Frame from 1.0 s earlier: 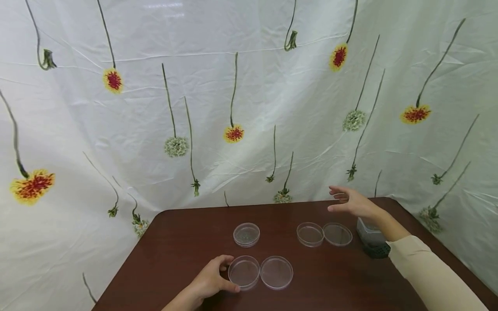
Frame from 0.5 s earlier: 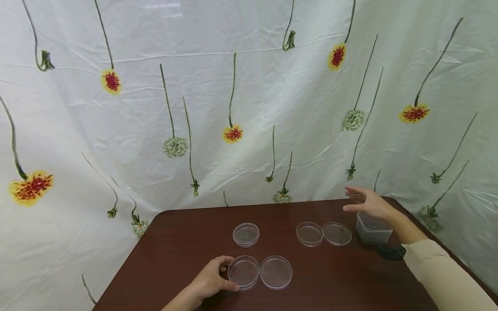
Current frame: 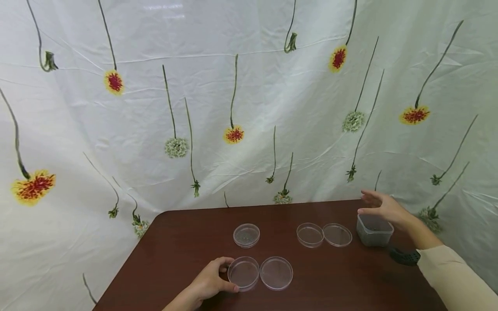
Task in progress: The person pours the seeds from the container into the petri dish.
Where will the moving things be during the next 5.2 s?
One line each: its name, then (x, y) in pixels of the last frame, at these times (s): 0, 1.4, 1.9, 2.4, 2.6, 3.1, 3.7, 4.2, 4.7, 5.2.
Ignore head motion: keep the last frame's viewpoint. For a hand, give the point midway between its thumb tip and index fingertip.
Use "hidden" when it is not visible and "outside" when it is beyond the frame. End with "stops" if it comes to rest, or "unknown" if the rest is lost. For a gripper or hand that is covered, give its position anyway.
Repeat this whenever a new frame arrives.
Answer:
clear square plastic seed container: (375, 229) (375, 229) (374, 227) (365, 217) (360, 216) (345, 212) (321, 213) (300, 216) (277, 225) (265, 232)
right hand: (349, 199) (366, 222) (364, 219) (355, 209) (350, 207) (336, 205) (312, 206) (292, 209) (269, 219) (255, 229)

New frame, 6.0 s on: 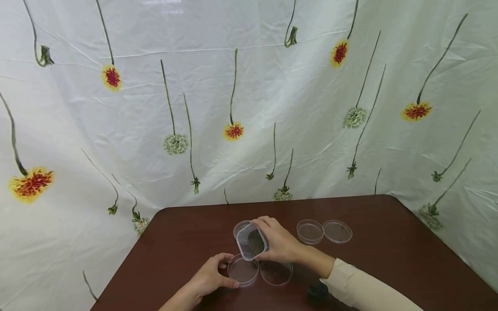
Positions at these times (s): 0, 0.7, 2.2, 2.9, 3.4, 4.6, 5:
clear square plastic seed container: (253, 241) (250, 244) (248, 248) (247, 250) (247, 251) (247, 250) (250, 244)
right hand: (242, 239) (240, 243) (238, 247) (237, 249) (237, 250) (238, 248) (240, 241)

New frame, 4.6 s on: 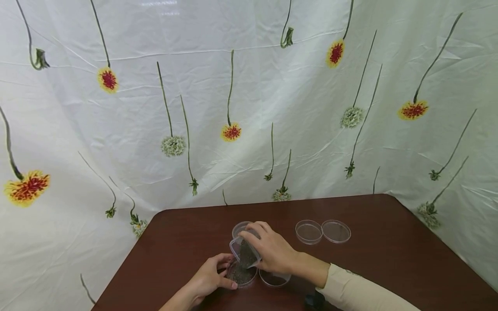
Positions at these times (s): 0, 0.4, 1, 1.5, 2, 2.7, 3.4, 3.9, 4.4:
clear square plastic seed container: (246, 251) (249, 245) (251, 237) (250, 237) (250, 236) (251, 236) (257, 234) (276, 227) (305, 223)
right hand: (236, 249) (238, 242) (240, 235) (239, 234) (241, 232) (243, 228) (248, 226) (268, 219) (295, 215)

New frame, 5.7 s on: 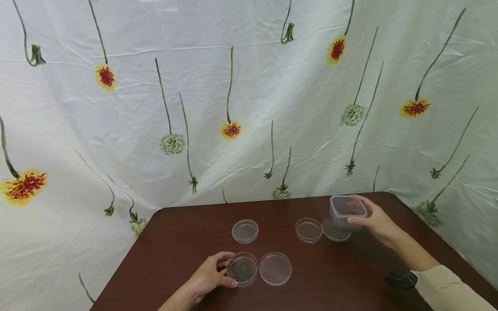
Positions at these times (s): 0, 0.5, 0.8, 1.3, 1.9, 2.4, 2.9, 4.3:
clear square plastic seed container: (348, 213) (366, 215) (373, 220) (382, 230) stops
right hand: (338, 208) (357, 209) (363, 213) (371, 222) (370, 223) (373, 216) (371, 204) (306, 221)

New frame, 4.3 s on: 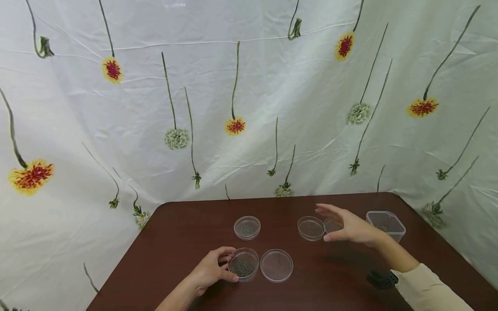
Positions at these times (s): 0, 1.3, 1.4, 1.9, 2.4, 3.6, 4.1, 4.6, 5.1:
clear round petri dish lid: (276, 265) (276, 263) (276, 264) (274, 257) (261, 253) (243, 262) stops
right hand: (309, 219) (268, 261) (268, 261) (266, 254) (250, 250) (239, 259) (239, 259) (239, 259) (242, 257)

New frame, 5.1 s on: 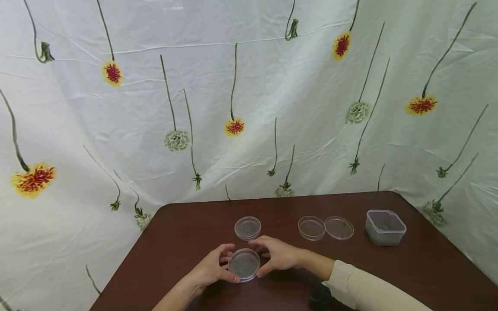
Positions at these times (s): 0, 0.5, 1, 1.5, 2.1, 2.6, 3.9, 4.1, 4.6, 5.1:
clear square plastic seed container: (385, 227) (385, 227) (385, 227) (385, 227) (385, 227) (385, 227) (384, 225) (380, 221) (366, 209) (350, 202)
left hand: (228, 262) (228, 250) (248, 230) (269, 224) (289, 223) (296, 225) (296, 234) (296, 233) (296, 231) (297, 229)
right hand: (243, 257) (255, 240) (283, 222) (315, 208) (355, 192) (370, 199) (372, 218) (368, 214) (355, 202) (339, 198)

